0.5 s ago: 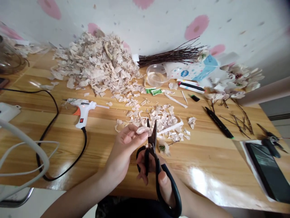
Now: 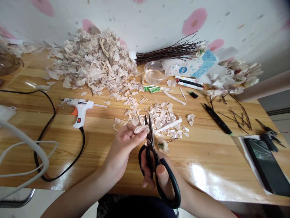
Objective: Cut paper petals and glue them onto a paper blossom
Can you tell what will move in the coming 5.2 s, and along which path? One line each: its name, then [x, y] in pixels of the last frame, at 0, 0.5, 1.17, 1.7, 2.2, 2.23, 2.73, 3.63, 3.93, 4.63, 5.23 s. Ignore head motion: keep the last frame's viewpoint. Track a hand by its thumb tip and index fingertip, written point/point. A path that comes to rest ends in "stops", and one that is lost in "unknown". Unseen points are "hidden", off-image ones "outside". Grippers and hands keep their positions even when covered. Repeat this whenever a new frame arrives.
black-handled scissors: hidden hidden [154, 161] [153, 159] [154, 158] [154, 158] [212, 139] [221, 143] stops
paper blossom with green center on a twig: [163, 146] [163, 146] [163, 146] [163, 146] [163, 146] [163, 146] [163, 146] [163, 146] [174, 144] [166, 139] [158, 153]
pale paper petal: [141, 130] [139, 133] [137, 133] [137, 133] [136, 134] [136, 134] [141, 138] [146, 141] [147, 138] [150, 139] [151, 140]
left hand: [148, 132]/[138, 134] [140, 130]/[137, 133] [139, 132]/[133, 131] [140, 133]/[134, 134] [140, 133]/[134, 134] [139, 133]/[134, 133] [144, 139]/[134, 142] [146, 136]/[140, 137] [144, 135]/[137, 137] [150, 138]/[145, 138] [149, 137]/[148, 140]

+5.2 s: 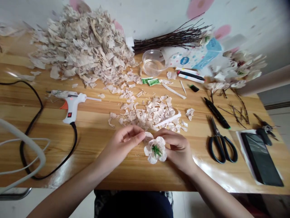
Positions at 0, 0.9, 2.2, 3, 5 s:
paper blossom with green center on a twig: [156, 150] [157, 150] [155, 157] [160, 150] [147, 142]
pale paper petal: [149, 136] [149, 141] [150, 143] [149, 146] [146, 133]
left hand: [147, 133]/[145, 136] [149, 136]/[149, 141] [151, 139]/[152, 143] [152, 141]/[148, 139] [147, 128]/[148, 134]
right hand: [153, 146]/[152, 150] [154, 147]/[151, 148] [156, 154]/[152, 155] [154, 153]/[156, 155] [157, 142]/[153, 141]

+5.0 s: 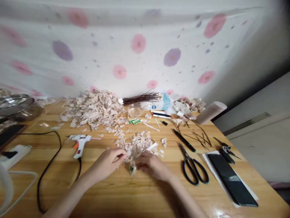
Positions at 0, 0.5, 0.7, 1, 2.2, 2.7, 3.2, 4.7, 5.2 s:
left hand: [127, 154]/[129, 159] [163, 168]/[160, 159] unknown
right hand: [139, 168]/[136, 167] [106, 216]/[104, 189] [110, 201]/[111, 186] [132, 159]/[130, 166] [113, 177]/[117, 136] [125, 156]/[126, 130] [126, 159]/[125, 135] [148, 138]/[149, 142] unknown

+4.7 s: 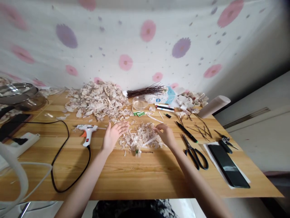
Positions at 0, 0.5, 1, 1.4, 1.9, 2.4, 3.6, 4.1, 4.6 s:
pale paper petal: hidden hidden hidden hidden [123, 109] [132, 137] [137, 140] [133, 140] [133, 139]
left hand: [111, 120]/[125, 121] [122, 130]/[128, 133] [122, 129]/[126, 131] [116, 126]/[120, 131] [120, 127]/[122, 130] [133, 136]/[131, 136] [138, 143]/[137, 142] [134, 139]/[132, 141] [135, 139]/[132, 140]

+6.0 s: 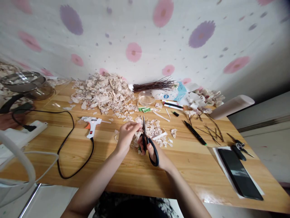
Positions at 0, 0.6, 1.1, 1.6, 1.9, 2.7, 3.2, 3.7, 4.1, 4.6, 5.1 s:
right hand: [147, 145]/[139, 145] [148, 146]/[142, 150] [149, 148]/[145, 152] [147, 148]/[143, 150] [145, 151]/[140, 149] [146, 147]/[142, 147] [145, 148]/[145, 150] [146, 151]/[143, 151] [148, 151]/[143, 151] [149, 150]/[147, 153] [148, 150]/[150, 152]

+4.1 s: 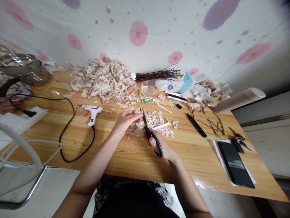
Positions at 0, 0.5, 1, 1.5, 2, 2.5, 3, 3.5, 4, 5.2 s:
black-handled scissors: [149, 131] [150, 131] [151, 131] [151, 134] [162, 120] [164, 121] [163, 122] [165, 121] [166, 121] [149, 132]
pale paper petal: [139, 113] [139, 114] [138, 114] [138, 117] [145, 116] [152, 122] [152, 124] [153, 126] [153, 126] [143, 112]
left hand: [144, 115]/[141, 116] [143, 116]/[140, 117] [142, 114]/[140, 115] [143, 119]/[140, 122] [148, 117]/[147, 118] [153, 120]/[151, 121] [154, 123]/[150, 122] [155, 124]/[152, 126] [155, 124]/[152, 125] [144, 113]/[142, 114]
right hand: [150, 139]/[144, 140] [150, 139]/[148, 141] [150, 138]/[151, 141] [154, 144]/[151, 144] [153, 121]/[152, 126] [153, 121]/[153, 123] [152, 122]/[153, 124] [154, 122]/[155, 124] [155, 122]/[156, 125] [146, 136]/[139, 133]

